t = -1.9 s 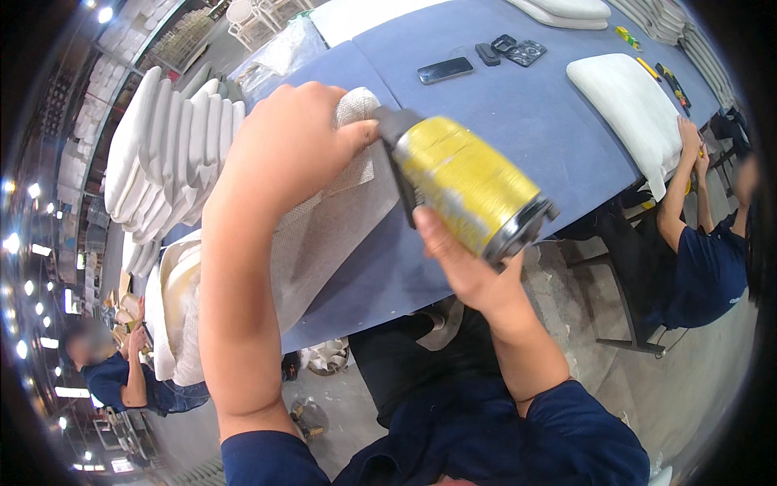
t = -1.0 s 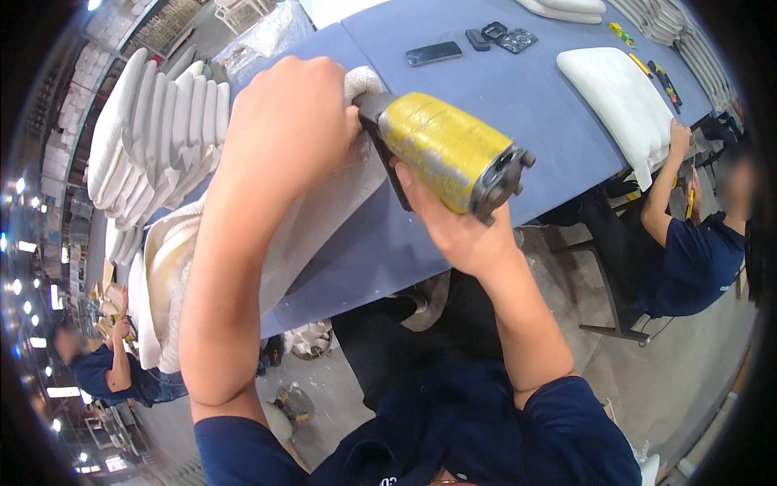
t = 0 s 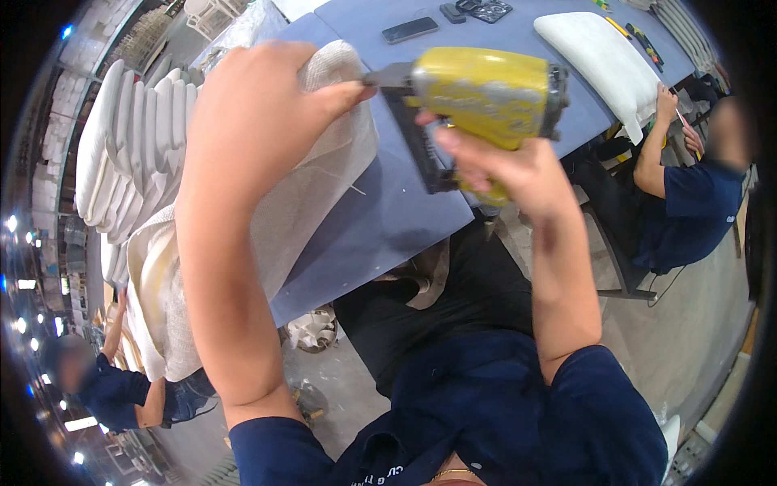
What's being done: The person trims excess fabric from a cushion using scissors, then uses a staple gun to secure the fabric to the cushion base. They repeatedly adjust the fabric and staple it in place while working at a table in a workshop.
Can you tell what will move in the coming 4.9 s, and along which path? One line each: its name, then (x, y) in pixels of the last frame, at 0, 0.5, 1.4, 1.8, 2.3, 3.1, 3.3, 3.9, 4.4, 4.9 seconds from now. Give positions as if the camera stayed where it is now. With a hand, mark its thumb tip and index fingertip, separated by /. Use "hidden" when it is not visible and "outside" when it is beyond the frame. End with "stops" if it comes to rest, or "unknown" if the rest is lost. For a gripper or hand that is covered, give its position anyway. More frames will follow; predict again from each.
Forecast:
beige fabric-covered cushion: (279, 219) (209, 250) (203, 198) (192, 208) (267, 165) (253, 178) (259, 162) (264, 164) (274, 172) (281, 170)
yellow pneumatic staple gun: (474, 112) (512, 103) (510, 111) stops
left hand: (346, 88)/(302, 78) (377, 71)/(317, 73) (343, 45)/(292, 51) (316, 40)/(272, 46) (317, 42)/(269, 43) (306, 40)/(263, 37) (295, 34)/(254, 31) (313, 37)/(264, 30) (344, 45)/(290, 51) (339, 45)/(284, 51)
right hand: (437, 136)/(430, 121) (507, 125)/(511, 96) (490, 135)/(491, 120) (383, 404)/(378, 423) outside (457, 165)/(455, 141) (464, 164)/(459, 144) stops

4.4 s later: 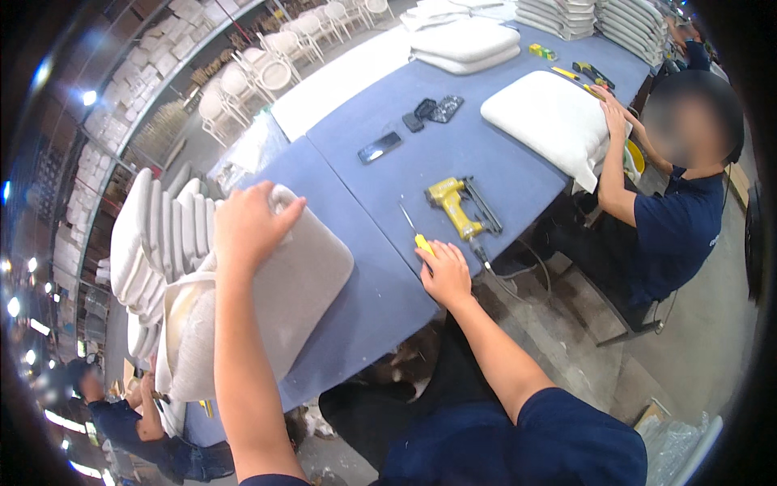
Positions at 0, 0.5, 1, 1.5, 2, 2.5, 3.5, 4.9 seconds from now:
beige fabric-covered cushion: (267, 292) (271, 291) (269, 291) (268, 277) (267, 301) (268, 360) (269, 299) (254, 327)
left hand: (299, 203)/(269, 207) (296, 203)/(265, 207) (287, 199)/(254, 186) (268, 186)/(241, 179) (292, 199)/(262, 199) (234, 382)/(208, 356) (220, 372)/(206, 362) (196, 379)/(193, 371)
right hand: (427, 264)/(421, 249) (430, 265)/(424, 249) (429, 264)/(423, 248) (428, 266)/(422, 253) (408, 267)/(411, 240) (304, 372)/(285, 309) (328, 204)/(344, 150) (195, 360)/(179, 358)

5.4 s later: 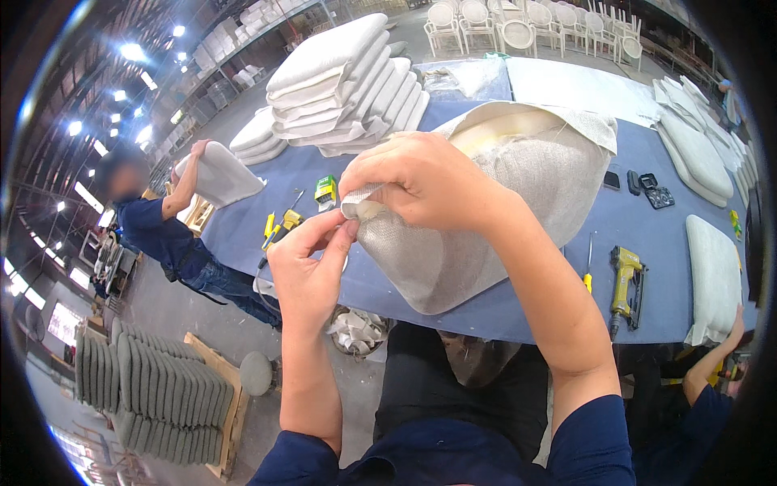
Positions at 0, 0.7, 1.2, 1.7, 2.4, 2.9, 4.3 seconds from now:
beige fabric-covered cushion: (498, 188) (509, 185) (503, 186) (516, 184) (495, 182) (504, 179) (512, 182)
left hand: (350, 226)/(347, 214) (356, 226)/(349, 221) (355, 243)/(348, 217) (348, 229)/(373, 198) (336, 240)/(360, 210) (350, 240)/(356, 216) (349, 220)/(387, 204)
right hand: (389, 192)/(352, 189) (360, 222)/(360, 193) (375, 202)/(367, 199) (381, 220)/(373, 212) (361, 201)/(356, 198) (374, 207)/(370, 202) (402, 249)/(404, 238)

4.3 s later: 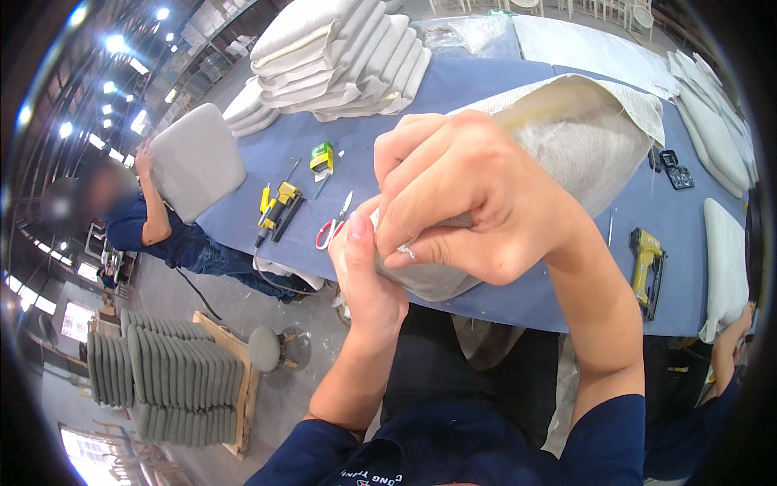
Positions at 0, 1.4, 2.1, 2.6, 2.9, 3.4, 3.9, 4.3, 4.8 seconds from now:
beige fabric-covered cushion: (552, 170) (525, 222) (508, 168) (524, 171) (517, 190) (539, 211) (507, 201) (500, 199) (482, 175)
left hand: (337, 215)/(386, 188) (371, 301)/(391, 239) (336, 230)/(374, 192) (345, 240)/(356, 201) (364, 251)/(369, 206) (389, 295)/(402, 230) (395, 284)/(398, 220) (393, 280)/(412, 217) (385, 241)/(390, 188)
right hand: (405, 266)/(406, 252) (405, 307)/(398, 369) (384, 268)/(393, 294) (378, 275)/(390, 298) (395, 311)/(397, 323) (403, 302)/(389, 322) (407, 284)/(386, 304) (413, 298)/(401, 250) (397, 266)/(382, 245)

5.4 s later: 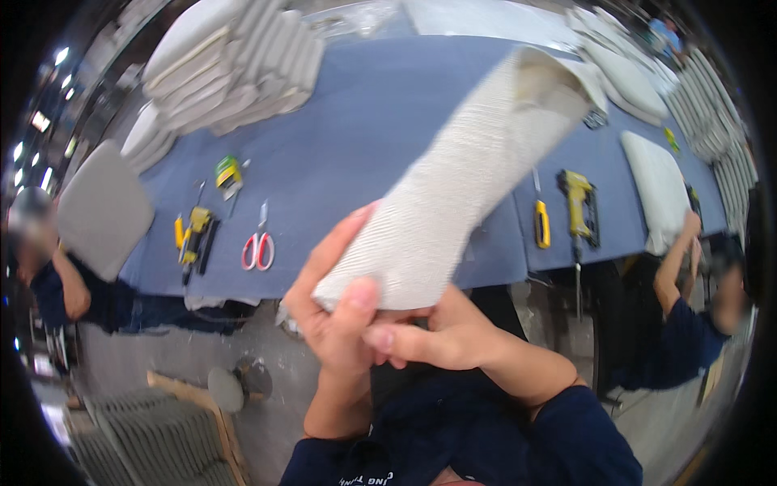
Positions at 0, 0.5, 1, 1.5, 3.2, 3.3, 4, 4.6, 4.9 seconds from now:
beige fabric-covered cushion: (467, 176) (512, 189) (465, 186) (460, 228) (404, 178) (408, 172) (408, 131) (433, 125) (465, 125)
left hand: (355, 285)/(350, 211) (435, 368)/(387, 272) (363, 319)/(341, 238) (430, 330)/(409, 256) (366, 267)/(344, 195) (362, 263)/(342, 191) (260, 234)/(229, 214) (483, 321)/(487, 297) (547, 254)/(546, 230)
right hand: (363, 330)/(359, 339) (385, 323)/(404, 376) (375, 349)/(362, 334) (461, 328)/(429, 287) (395, 270)/(390, 216) (392, 271)/(381, 222) (286, 239)/(322, 271) (267, 198)/(300, 238) (314, 195)/(337, 262)

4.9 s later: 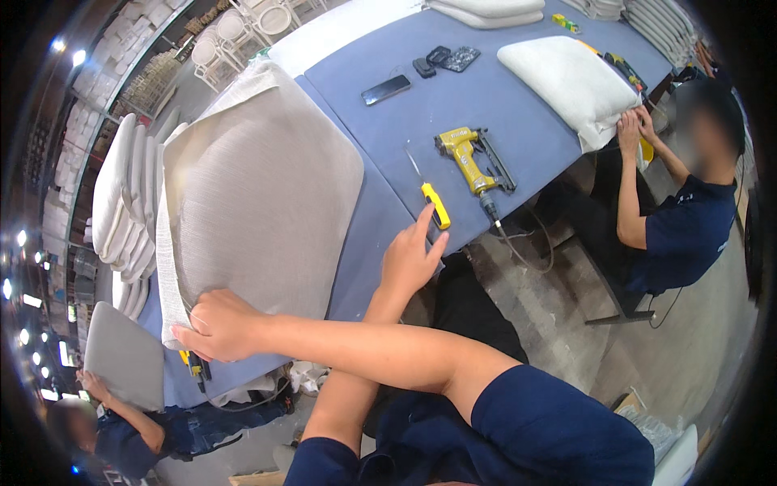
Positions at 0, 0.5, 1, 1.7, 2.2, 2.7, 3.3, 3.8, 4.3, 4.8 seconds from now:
beige fabric-covered cushion: (257, 200) (249, 213) (219, 230) (197, 254) (196, 246) (196, 241) (200, 249) (195, 248) (195, 247) (202, 246)
yellow-handled screwdriver: (430, 194) (418, 210) (359, 400) (123, 437) (129, 387) (74, 383) (95, 382) (130, 406) (98, 412) (102, 348)
left hand: (444, 235)/(433, 212) (425, 229)/(408, 207) (360, 418)/(349, 403) (113, 427)/(107, 415) (119, 385)/(118, 367) (72, 371)/(77, 351) (97, 360)/(102, 344) (126, 397)/(129, 373) (95, 404)/(97, 382) (101, 346)/(117, 331)
right hand: (176, 328)/(220, 356) (169, 326)/(212, 357) (156, 319)/(188, 341) (177, 337)/(219, 363) (179, 336)/(220, 361) (177, 344)/(218, 368) stops

